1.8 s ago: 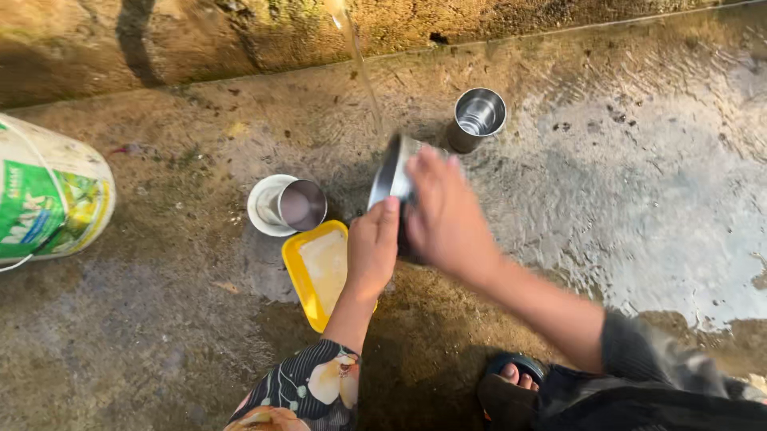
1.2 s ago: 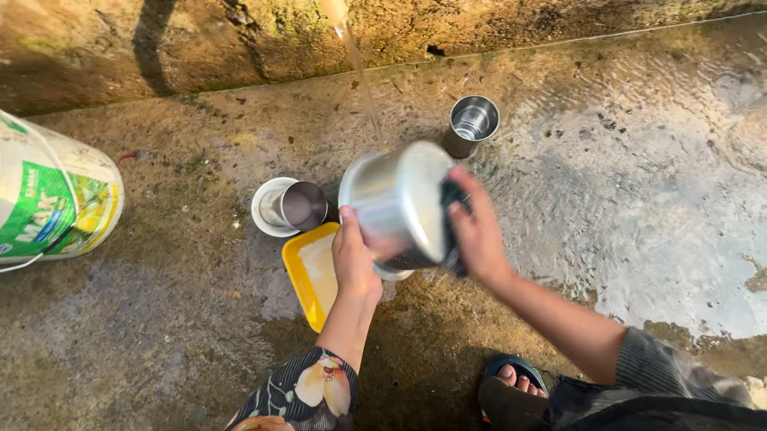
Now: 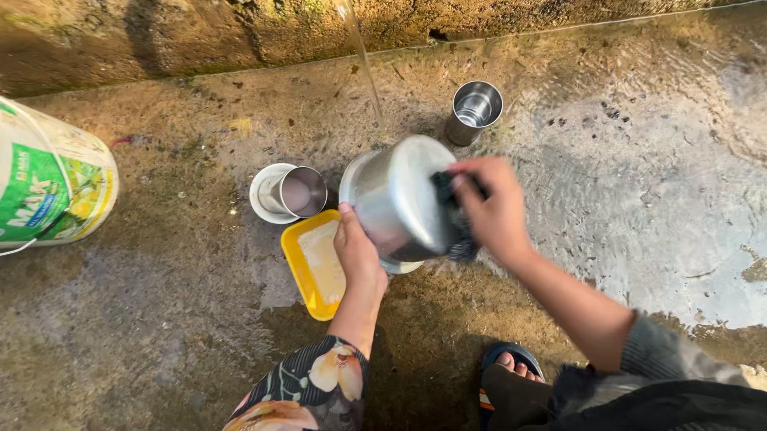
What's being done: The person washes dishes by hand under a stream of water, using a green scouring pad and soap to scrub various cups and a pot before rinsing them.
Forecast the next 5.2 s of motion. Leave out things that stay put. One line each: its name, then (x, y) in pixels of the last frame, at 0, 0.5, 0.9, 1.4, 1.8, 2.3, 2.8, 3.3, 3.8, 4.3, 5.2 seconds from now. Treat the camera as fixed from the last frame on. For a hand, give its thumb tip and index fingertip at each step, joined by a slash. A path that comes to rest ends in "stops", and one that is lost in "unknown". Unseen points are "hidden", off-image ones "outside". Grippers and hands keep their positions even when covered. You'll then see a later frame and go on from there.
aluminium pot: (400, 201) (399, 201) (403, 204) (398, 195) (404, 198) (426, 199) (420, 185) (405, 169) (406, 178) (423, 195) (416, 186)
dark green scouring pad: (453, 192) (519, 158) (436, 203) (406, 189) (446, 222) (473, 200) (500, 178) (450, 223) (463, 197) hidden hidden
left hand: (342, 209)/(363, 201) (338, 203)/(362, 194) (348, 202)/(372, 201) (346, 204)/(371, 201) (349, 208)/(376, 203) (347, 175)/(371, 184) (324, 185)/(354, 181) (366, 187)/(329, 162) (380, 181)/(345, 139) (411, 182)/(430, 144) (399, 183)/(403, 142)
right hand: (459, 184)/(458, 168) (542, 128)/(521, 120) (436, 218)/(437, 176) (424, 209)/(415, 169) (444, 238)/(446, 196) (462, 143)/(441, 146) (495, 187)/(490, 162) (455, 218)/(434, 204) (467, 183)/(455, 163) (449, 204)/(434, 192) (385, 252)/(384, 216)

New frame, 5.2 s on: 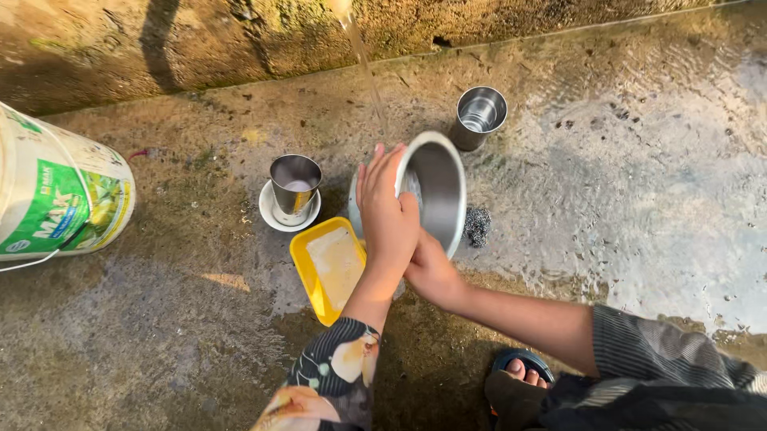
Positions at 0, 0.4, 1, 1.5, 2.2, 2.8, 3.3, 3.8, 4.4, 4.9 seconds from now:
aluminium pot: (417, 195) (418, 204) (415, 207) (422, 196) (427, 198) (425, 194) (380, 157) (373, 145) (435, 196) (438, 188)
dark green scouring pad: hidden hidden (424, 223) (412, 248) (423, 251) (431, 253) (473, 226) (428, 260) (425, 198) (411, 195)
steel wool scrubber: (477, 226) (477, 226) (477, 226) (477, 226) (477, 226) (477, 226) (454, 237) (343, 279) stops
left hand: (400, 192)/(403, 152) (403, 177)/(417, 143) (399, 174)/(411, 146) (392, 180)/(410, 141) (412, 176)/(436, 145) (409, 180)/(422, 144) (326, 174)/(310, 129) (317, 168)/(294, 116) (401, 184)/(416, 145) (398, 184)/(408, 139)
right hand: (389, 260)/(388, 225) (448, 201)/(432, 181) (438, 259)/(417, 230) (431, 251)/(411, 244) (397, 205)/(389, 188) (422, 260)/(420, 243) (475, 239)/(473, 216) (406, 252)/(405, 243) (431, 225)/(422, 209) (423, 231)/(426, 206)

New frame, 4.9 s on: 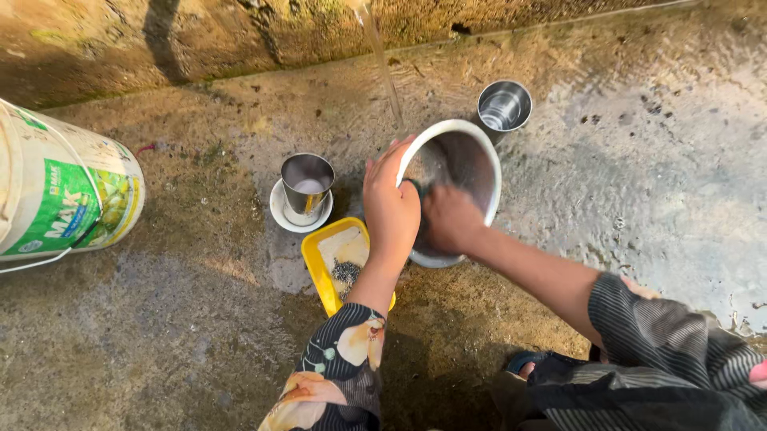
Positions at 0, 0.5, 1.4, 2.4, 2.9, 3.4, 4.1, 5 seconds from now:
aluminium pot: (443, 192) (440, 199) (438, 185) (390, 128) (390, 92) (384, 109) stops
dark green scouring pad: (416, 192) (452, 198) hidden (446, 174) (473, 179) (517, 173) (494, 134) (485, 185)
stainless steel tumbler: (503, 108) (503, 108) (503, 108) (503, 108) (503, 108) (503, 108) (478, 117) (425, 222)
left hand: (401, 184)/(413, 138) (402, 182)/(417, 142) (403, 198)/(389, 150) (344, 152)/(319, 135) (345, 132)/(333, 130) (482, 171)/(477, 156) (468, 223)/(464, 203) (431, 251)/(409, 196)
right hand: (428, 229)/(431, 203) (477, 221)/(466, 199) (413, 246)/(409, 227) (452, 197)/(444, 176) (497, 186)/(495, 170) (558, 181)/(557, 155) (479, 145)/(490, 110) (500, 133)/(480, 141)

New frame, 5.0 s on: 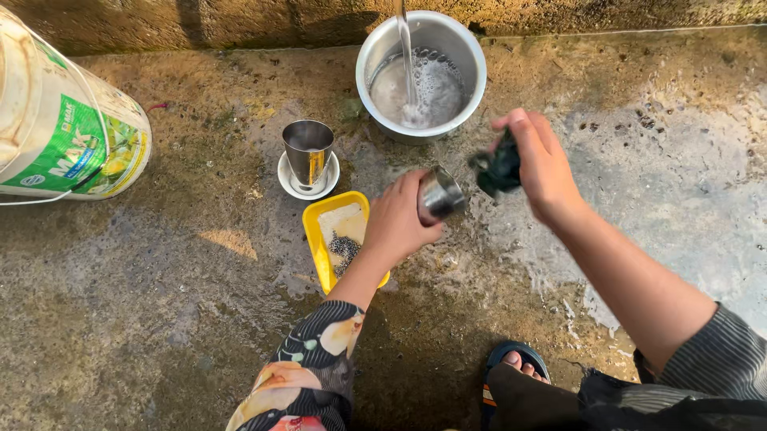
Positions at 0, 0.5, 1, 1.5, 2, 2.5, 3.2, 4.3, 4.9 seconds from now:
dark green scouring pad: (500, 165) (447, 176) (441, 190) (437, 189) (433, 186) (411, 148) (378, 91) hidden (447, 93)
stainless steel tumbler: (436, 198) (414, 196) (421, 186) (419, 191) (427, 187) (437, 177) (369, 111) (372, 176) (409, 152)
left hand: (438, 229)/(423, 173) (411, 227)/(429, 164) (411, 209)/(423, 160) (406, 199)/(425, 156) (429, 220)/(417, 159) (428, 185)/(439, 146) (379, 156)/(365, 75) (352, 191)/(387, 143) (376, 133)/(387, 146)
right hand: (521, 113)/(499, 123) (444, 237)/(420, 214) (413, 212)/(417, 200) (404, 224)/(396, 213) (450, 193)/(445, 182) (412, 204)/(406, 184) (362, 132)/(372, 115) (388, 196)/(374, 194) (431, 106)/(437, 73)

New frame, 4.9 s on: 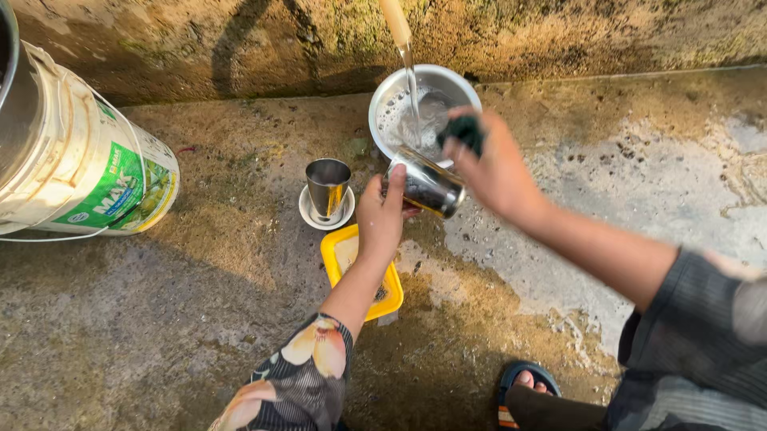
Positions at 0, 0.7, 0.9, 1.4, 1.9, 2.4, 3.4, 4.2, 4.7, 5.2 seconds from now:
dark green scouring pad: (463, 134) (425, 181) (445, 163) (445, 166) (442, 165) (442, 166) (477, 125) hidden hidden (464, 142)
stainless steel tumbler: (425, 183) (425, 191) (447, 202) (448, 201) (440, 197) (436, 195) (423, 193) (441, 215) (439, 219) (457, 216)
left hand: (398, 167)/(406, 179) (406, 184)/(422, 192) (401, 185)/(425, 193) (401, 187)/(424, 198) (397, 184)/(417, 194) (390, 180)/(414, 186) (431, 221)/(394, 176) (421, 214)/(439, 186) (425, 246)/(448, 188) (424, 187)/(437, 207)
right hand: (449, 145)/(453, 118) (442, 219)/(422, 153) (430, 208)/(421, 190) (434, 211)/(424, 195) (431, 210)/(430, 180) (424, 209)/(416, 190) (478, 130)/(473, 112) (428, 253)/(420, 238) (429, 259)/(417, 244) (441, 149)/(457, 127)

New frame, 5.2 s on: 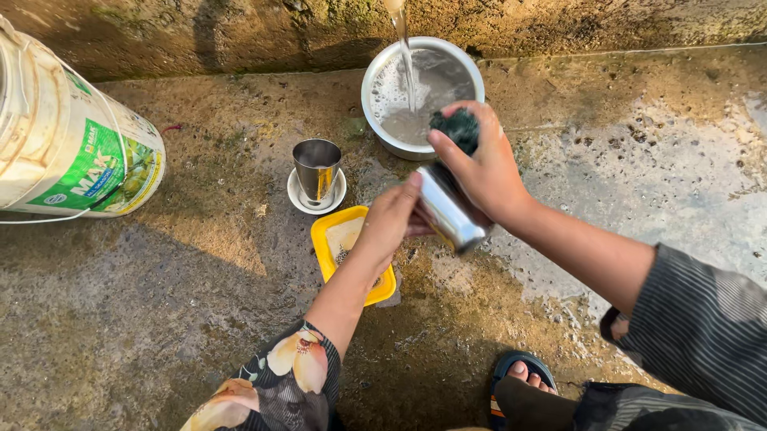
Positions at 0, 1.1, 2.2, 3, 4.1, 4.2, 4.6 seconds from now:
dark green scouring pad: (457, 129) (417, 173) (443, 175) (452, 169) (458, 183) (473, 156) (434, 179)
stainless steel tumbler: (451, 208) (420, 198) (422, 192) (401, 170) (389, 175) (391, 172) (426, 184)
left hand: (415, 177)/(430, 198) (398, 144)/(404, 177) (373, 126)/(387, 163) (388, 145)/(387, 138) (380, 155)/(393, 148) (391, 164)/(389, 147) (445, 218)/(414, 150)
right hand: (432, 137)/(449, 112) (415, 238)/(429, 148) (421, 209)/(423, 180) (414, 198)/(438, 144) (446, 191)/(443, 166) (449, 165)/(455, 150) (442, 154)/(436, 133)

